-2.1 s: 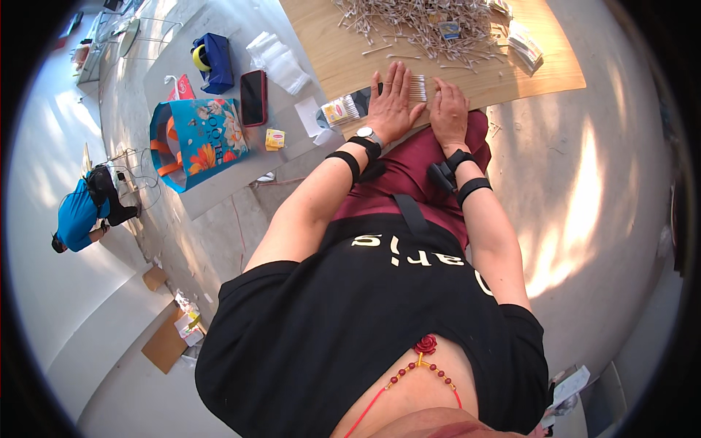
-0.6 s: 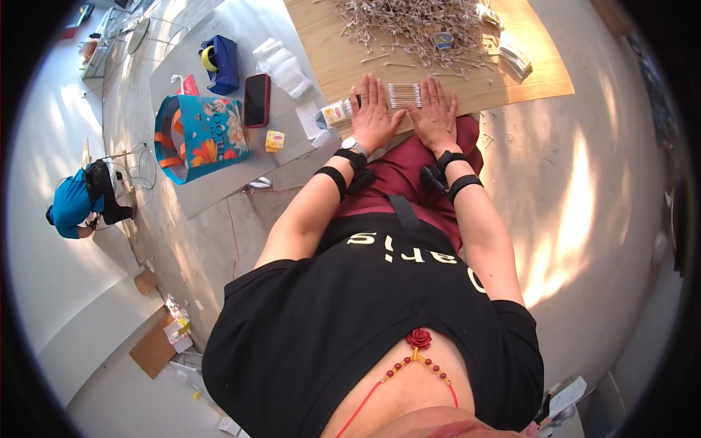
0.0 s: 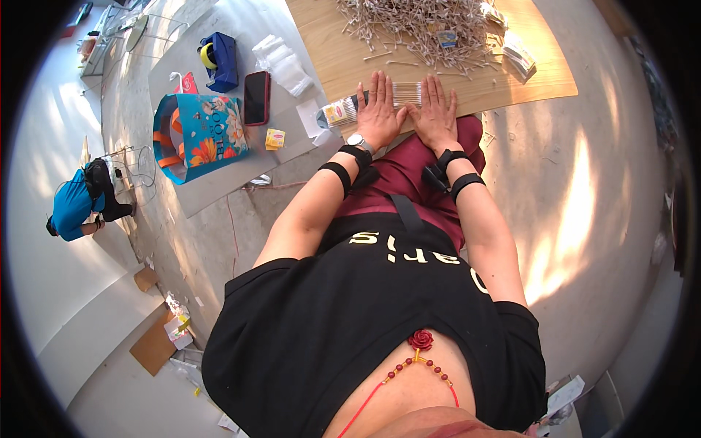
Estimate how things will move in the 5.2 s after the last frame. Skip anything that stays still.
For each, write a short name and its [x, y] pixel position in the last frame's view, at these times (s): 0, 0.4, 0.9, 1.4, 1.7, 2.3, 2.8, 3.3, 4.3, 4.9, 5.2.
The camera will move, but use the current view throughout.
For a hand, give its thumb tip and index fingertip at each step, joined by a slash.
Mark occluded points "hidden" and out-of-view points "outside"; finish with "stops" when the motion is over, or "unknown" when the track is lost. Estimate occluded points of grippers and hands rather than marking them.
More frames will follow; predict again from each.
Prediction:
left hand: [407, 110]/[386, 78] [407, 110]/[385, 77] [407, 108]/[395, 75] [406, 108]/[399, 77] [406, 109]/[400, 79] [406, 109]/[400, 79] [406, 108]/[401, 80] [405, 110]/[392, 77] [386, 98]/[389, 97] stops
right hand: [407, 105]/[425, 80] [410, 103]/[425, 79] [410, 101]/[423, 77] [394, 110]/[408, 79] unknown

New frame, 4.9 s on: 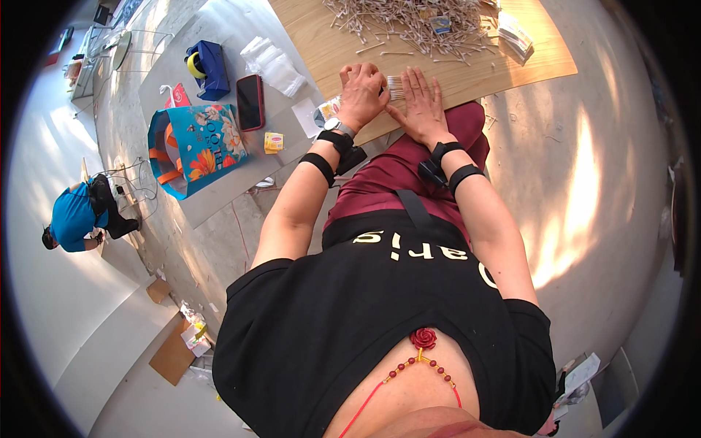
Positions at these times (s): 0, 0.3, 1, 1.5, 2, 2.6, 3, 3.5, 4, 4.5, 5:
bunch of cotton swabs: [399, 88] [399, 87] [398, 87] [399, 88] [397, 86] [397, 87] [396, 88] [398, 87] [368, 97] [366, 99] [354, 102]
left hand: [387, 92]/[384, 86] [387, 91]/[385, 87] [381, 79]/[377, 75] [383, 95]/[374, 56] [397, 101]/[392, 73] [414, 109]/[379, 75] unknown

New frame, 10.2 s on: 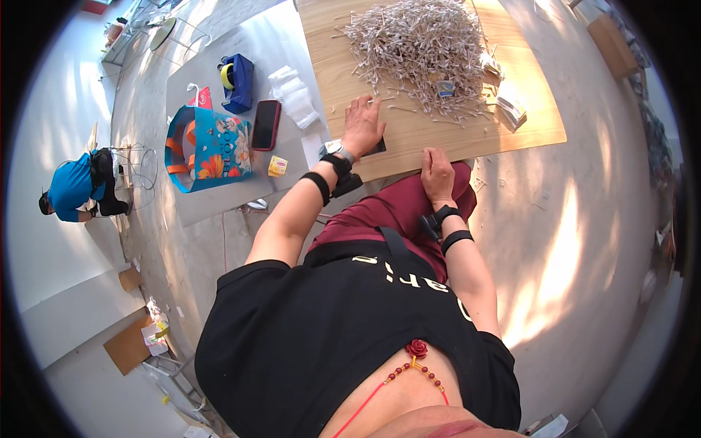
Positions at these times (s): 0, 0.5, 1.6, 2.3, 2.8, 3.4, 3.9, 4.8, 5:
left hand: [382, 125]/[378, 99] [371, 92]/[373, 69] [410, 113]/[406, 110] [400, 122]/[399, 118] [383, 106]/[383, 101] [380, 112]/[379, 108] [395, 104]/[390, 103] [366, 100]/[363, 96] [368, 108]/[367, 106]
right hand: [426, 151]/[427, 149] [430, 151]/[429, 149] [430, 150]/[430, 150] [432, 150]/[432, 149] [432, 150]/[433, 148] [415, 132]/[418, 128] stops

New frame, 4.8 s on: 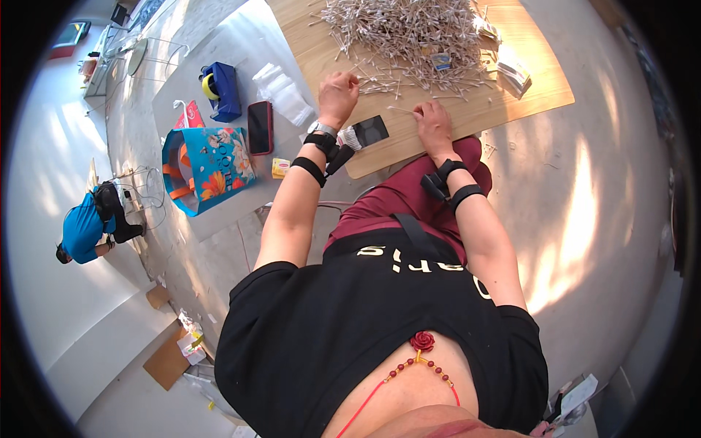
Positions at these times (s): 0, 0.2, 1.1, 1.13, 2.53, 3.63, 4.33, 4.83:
single cotton swab: [401, 109] [402, 111] hidden hidden [401, 127] stops
single cotton swab: hidden hidden [401, 109] [406, 112] [401, 124] stops
single cotton swab: hidden hidden hidden hidden hidden [375, 85] [400, 116] [400, 116]
left hand: [358, 85]/[354, 82] [361, 93]/[360, 90] [384, 110]/[382, 107] [390, 113]/[388, 110] [368, 97]/[363, 96] [364, 104]/[359, 103] [362, 93]/[357, 87] [351, 95]/[346, 95]
right hand: [415, 114]/[417, 110] [416, 116]/[418, 111] [424, 113]/[426, 101] [427, 115]/[428, 102] [393, 104]/[393, 97] [388, 87]/[390, 83] [392, 90]/[394, 86] [411, 96]/[413, 93]

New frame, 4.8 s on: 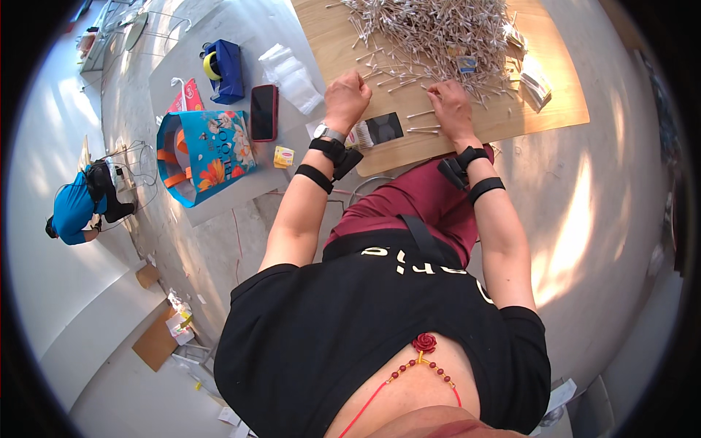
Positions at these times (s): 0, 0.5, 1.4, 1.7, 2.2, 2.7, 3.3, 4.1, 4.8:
single cotton swab: hidden hidden hidden [383, 86] [408, 105] [411, 109] stops
left hand: [365, 86]/[360, 86] [392, 103]/[393, 98] [389, 96]/[386, 95] [390, 109]/[386, 107] [394, 111]/[391, 109] [403, 114]/[401, 113] [380, 89]/[377, 82] [400, 76]/[399, 74] [401, 99]/[400, 97]
right hand: [429, 94]/[431, 92] [421, 116]/[424, 113] [413, 80]/[411, 75] [395, 79]/[392, 76] [427, 57]/[427, 57] [419, 108]/[421, 104] [425, 78]/[420, 75] [434, 98]/[430, 95] [419, 79]/[417, 77]

